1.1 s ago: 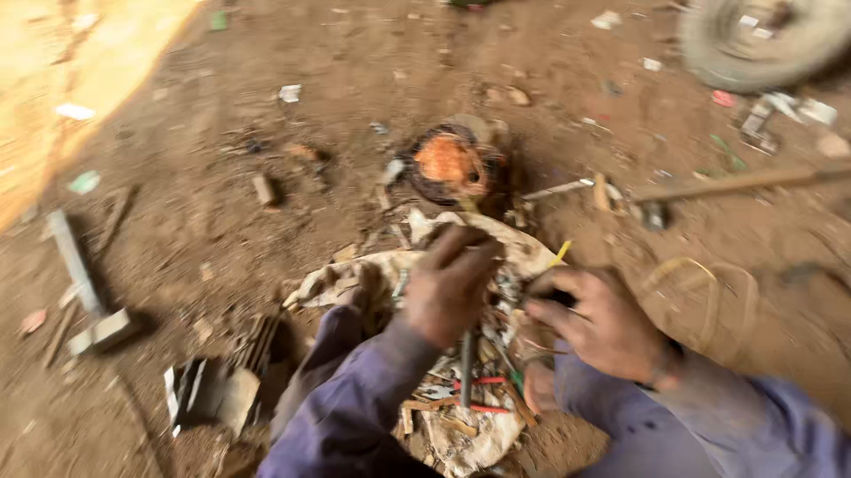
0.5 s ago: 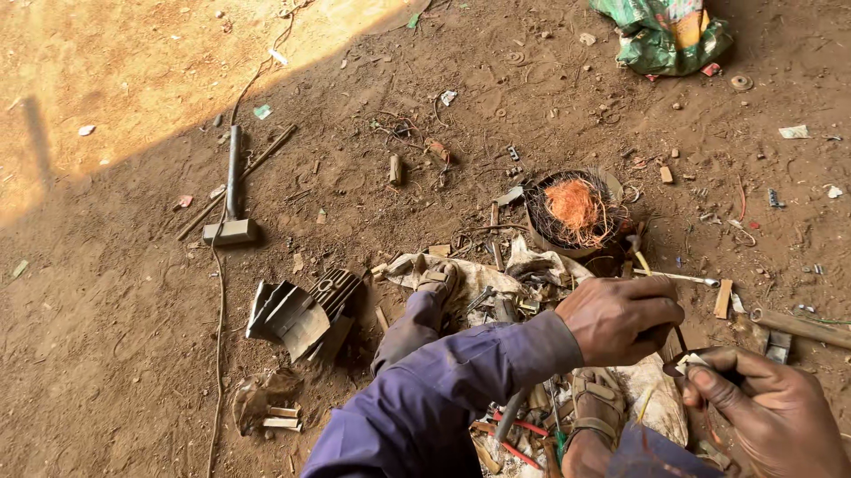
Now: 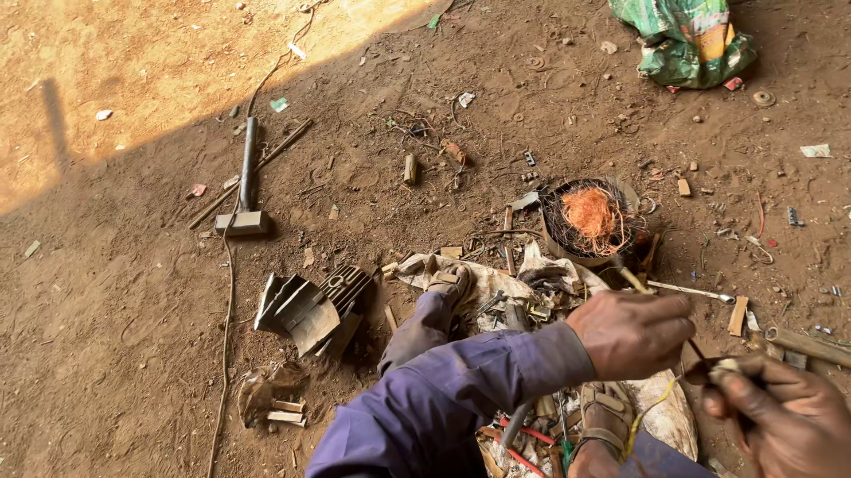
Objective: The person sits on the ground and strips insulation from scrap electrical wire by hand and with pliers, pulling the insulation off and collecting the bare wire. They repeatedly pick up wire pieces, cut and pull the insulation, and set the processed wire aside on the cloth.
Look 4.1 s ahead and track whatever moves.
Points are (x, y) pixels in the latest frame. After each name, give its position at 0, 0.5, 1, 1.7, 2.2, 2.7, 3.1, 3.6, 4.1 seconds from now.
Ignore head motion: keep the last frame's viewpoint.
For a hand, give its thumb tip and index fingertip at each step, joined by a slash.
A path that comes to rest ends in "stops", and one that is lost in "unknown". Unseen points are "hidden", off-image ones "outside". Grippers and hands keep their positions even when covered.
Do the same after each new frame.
thin yellow wire piece: (654, 401) (703, 363) (639, 386) (584, 405) (570, 385) (551, 421) (540, 435) stops
small black electrical component: (711, 370) hidden hidden outside outside hidden hidden hidden hidden
green-handled screwdriver: (566, 446) (566, 446) (566, 446) (566, 446) (566, 446) (566, 446) (573, 439) (569, 419) (568, 418)
left hand: (682, 349)/(685, 336) (686, 362)/(679, 356) (612, 348)/(628, 324) (563, 409)/(567, 403) (557, 387)/(548, 404) (547, 428)/(547, 436) (527, 440)/(531, 449) (526, 444)/(534, 455) (526, 444)/(523, 459)
right hand: (733, 379)/(717, 374) (769, 392)/(752, 394) (732, 390)/(730, 374) outside outside outside (548, 452)/(542, 456) (554, 422)/(553, 432) (552, 422)/(549, 430)

